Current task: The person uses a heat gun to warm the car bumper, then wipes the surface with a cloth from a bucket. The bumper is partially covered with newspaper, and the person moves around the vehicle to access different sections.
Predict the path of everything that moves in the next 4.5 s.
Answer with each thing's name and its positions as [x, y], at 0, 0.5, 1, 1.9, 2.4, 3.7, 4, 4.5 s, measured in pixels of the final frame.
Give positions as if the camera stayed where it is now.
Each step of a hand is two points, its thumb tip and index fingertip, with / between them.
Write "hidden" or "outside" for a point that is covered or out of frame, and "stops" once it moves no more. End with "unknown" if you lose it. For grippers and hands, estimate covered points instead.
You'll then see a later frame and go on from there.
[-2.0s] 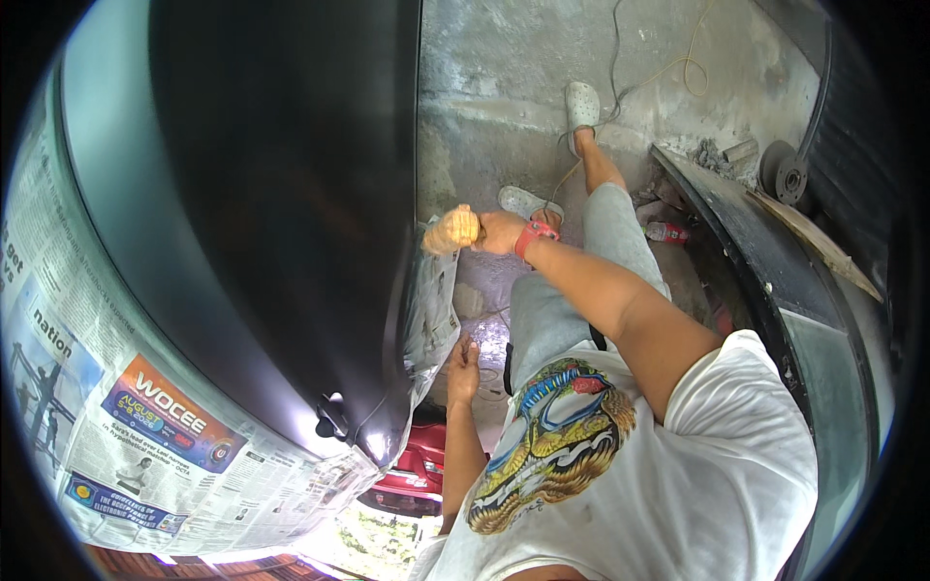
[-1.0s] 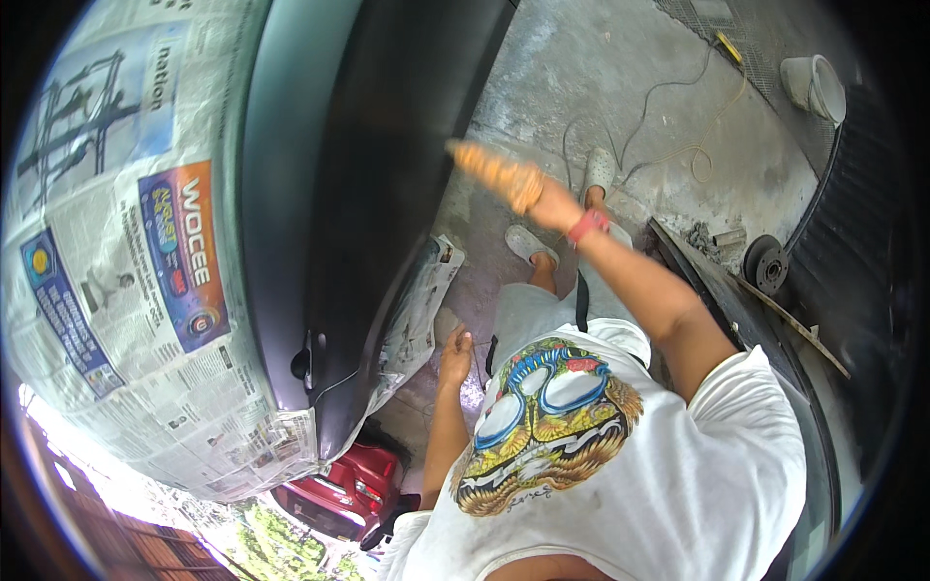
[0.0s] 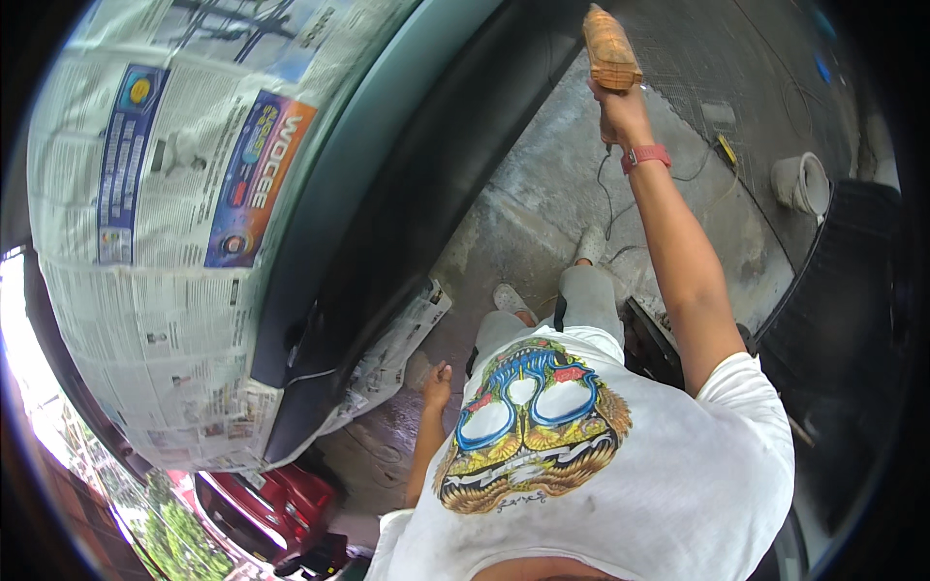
orange heat gun: [612, 55] [453, 292] [470, 201] [402, 228] [340, 246] [324, 388] [394, 317] [610, 58]
left hand: [449, 367]/[443, 363] [446, 370]/[442, 367] [449, 383]/[448, 383] [457, 361]/[456, 358] [461, 369]/[462, 367] [470, 367]/[473, 365] [470, 369]/[471, 368] [451, 366]/[449, 364]
right hand: [594, 79]/[600, 73] [475, 309]/[462, 280] [493, 234]/[488, 208] [435, 263]/[423, 237] [370, 283]/[372, 268] [358, 393]/[338, 362] [423, 338]/[414, 311] [591, 84]/[599, 79]

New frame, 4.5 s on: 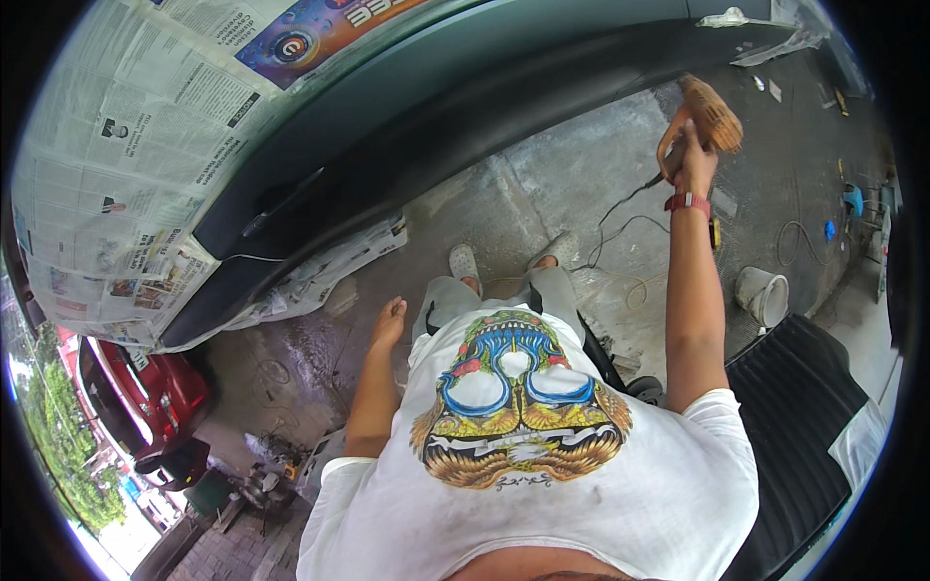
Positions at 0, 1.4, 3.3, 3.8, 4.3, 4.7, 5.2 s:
orange heat gun: [706, 115] [620, 140] hidden [815, 245] [762, 259] [781, 223] [766, 241]
left hand: [403, 302]/[398, 299] [415, 278]/[406, 270] [728, 105]/[715, 100] [772, 105]/[762, 101] [789, 104]/[781, 98] [815, 186]/[808, 188] [806, 224]/[793, 228]
right hand: [681, 123]/[685, 123] [626, 165]/[619, 167] unknown

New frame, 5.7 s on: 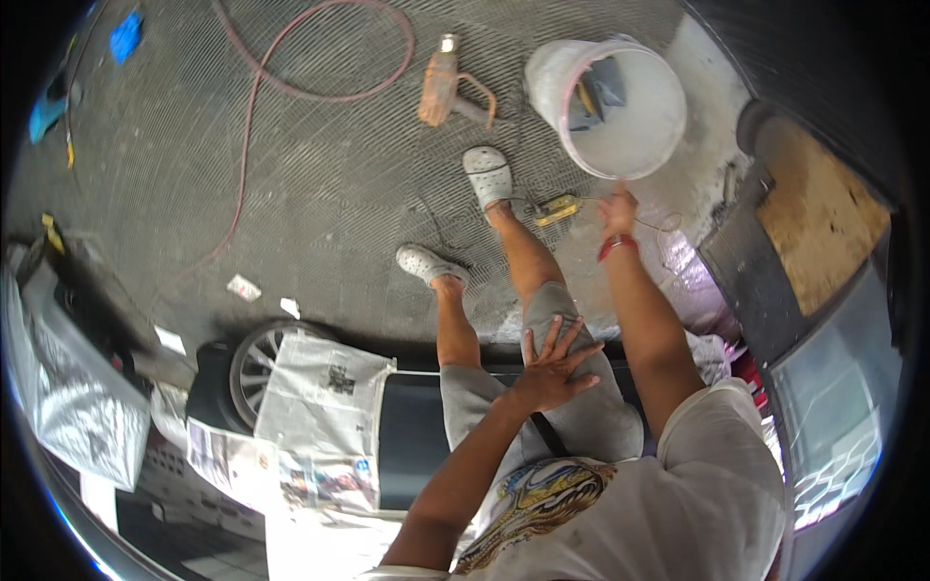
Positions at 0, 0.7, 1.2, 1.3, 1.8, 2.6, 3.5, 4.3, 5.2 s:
white plastic bucket: [610, 106] [609, 63] [546, 177] [523, 228] [464, 400] [523, 401] [644, 377] [669, 362] [642, 333]
left hand: [595, 385]/[596, 349] [594, 374]/[580, 337] [576, 429]/[567, 414] [611, 428]/[605, 415] [708, 395]/[699, 376] [732, 398]/[728, 375] [739, 363]/[736, 344] [763, 384]/[767, 365] [727, 396]/[727, 385]
right hand: [616, 177]/[610, 183] [664, 78]/[654, 81] [634, 129]/[642, 126] [607, 163]/[622, 150] [474, 431]/[478, 398] [513, 428]/[482, 423] [633, 408]/[612, 410] [660, 376]/[645, 375] [633, 353]/[620, 356]

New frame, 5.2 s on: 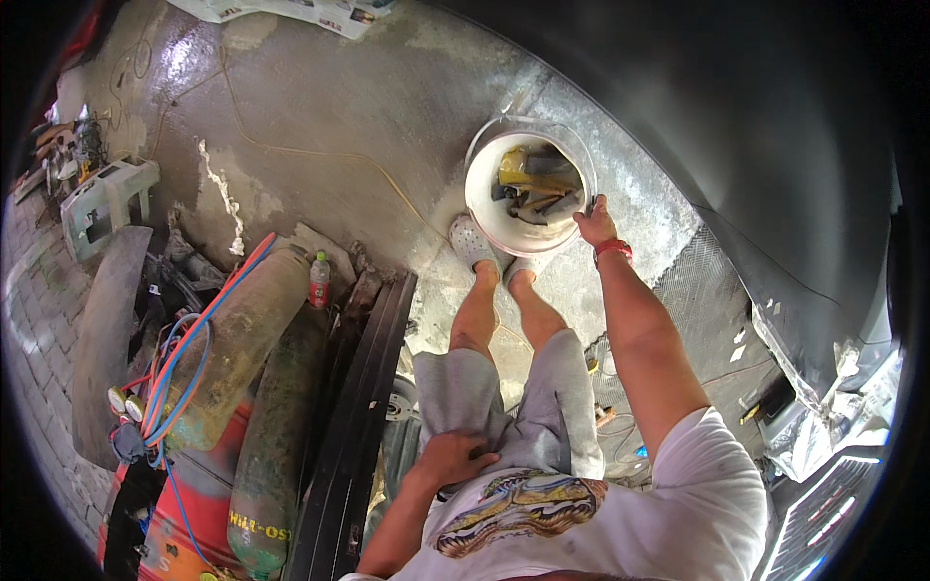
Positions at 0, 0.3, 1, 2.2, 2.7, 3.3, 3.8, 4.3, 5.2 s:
white plastic bucket: [526, 189] [547, 197] [563, 207] stops
dark gray sandpaper piece: hidden hidden hidden hidden hidden hidden [557, 195] [541, 172] [572, 197]
yellow sandpaper sheet: [513, 168] [513, 168] [513, 168] [552, 178] [579, 230] stops
left hand: [501, 459]/[495, 446] [541, 454]/[552, 430] [562, 290]/[558, 271] [558, 187]/[561, 174] [542, 193]/[538, 167] [557, 220]/[558, 209] [549, 189]/[553, 175] [525, 176]/[530, 156] [564, 212]/[575, 184]
right hand: [576, 213]/[597, 201] [591, 224]/[610, 218] [605, 184]/[617, 173] [607, 182]/[610, 180] [606, 179]/[609, 177] stops

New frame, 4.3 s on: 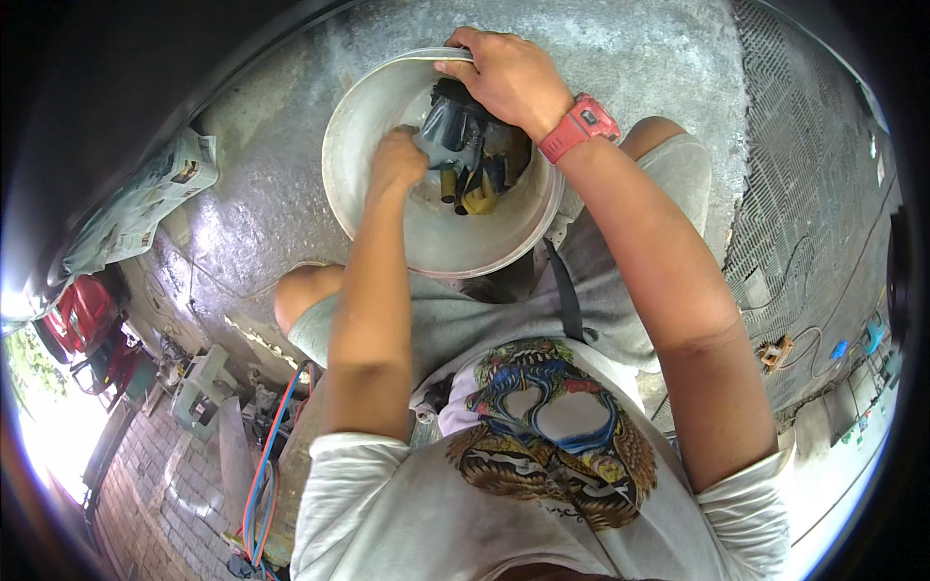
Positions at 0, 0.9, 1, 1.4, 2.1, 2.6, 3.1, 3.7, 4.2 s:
dark gray sandpaper piece: [443, 131] [399, 160] [394, 162] [405, 152] [413, 135] [417, 124] stops
yellow sandpaper sheet: [459, 196] [459, 196] [459, 196] [459, 196] [412, 147] [446, 175] [434, 158] [403, 156] [414, 163]
left hand: [423, 156]/[416, 126] [414, 192]/[385, 136] [404, 193]/[373, 138] [375, 194]/[367, 147] [378, 161]/[393, 155] [382, 164]/[383, 139] [476, 198]/[477, 165] [449, 155]/[435, 145] [499, 200]/[494, 165]

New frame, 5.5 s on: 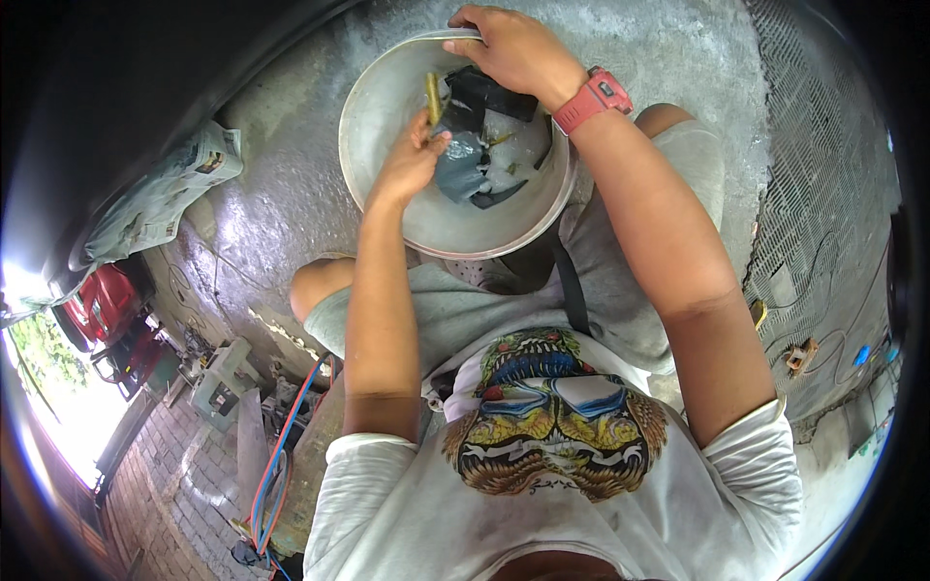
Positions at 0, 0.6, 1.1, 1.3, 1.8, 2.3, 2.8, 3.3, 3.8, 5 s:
olive sandpaper roll: hidden hidden [495, 176] [484, 160] [484, 142] [469, 104] stops
pale tan sandpaper roll: hidden hidden hidden [524, 168] [524, 168] [524, 168] [518, 167] [513, 165] [486, 148] [532, 148]
left hand: [451, 137]/[433, 105] [541, 155]/[537, 122] [525, 155]/[523, 149] [497, 142]/[503, 140] [477, 134]/[486, 128] [464, 121]/[449, 89] [511, 178]/[512, 149] [515, 171]/[520, 156] [483, 146]/[486, 133] [479, 133]/[459, 108]

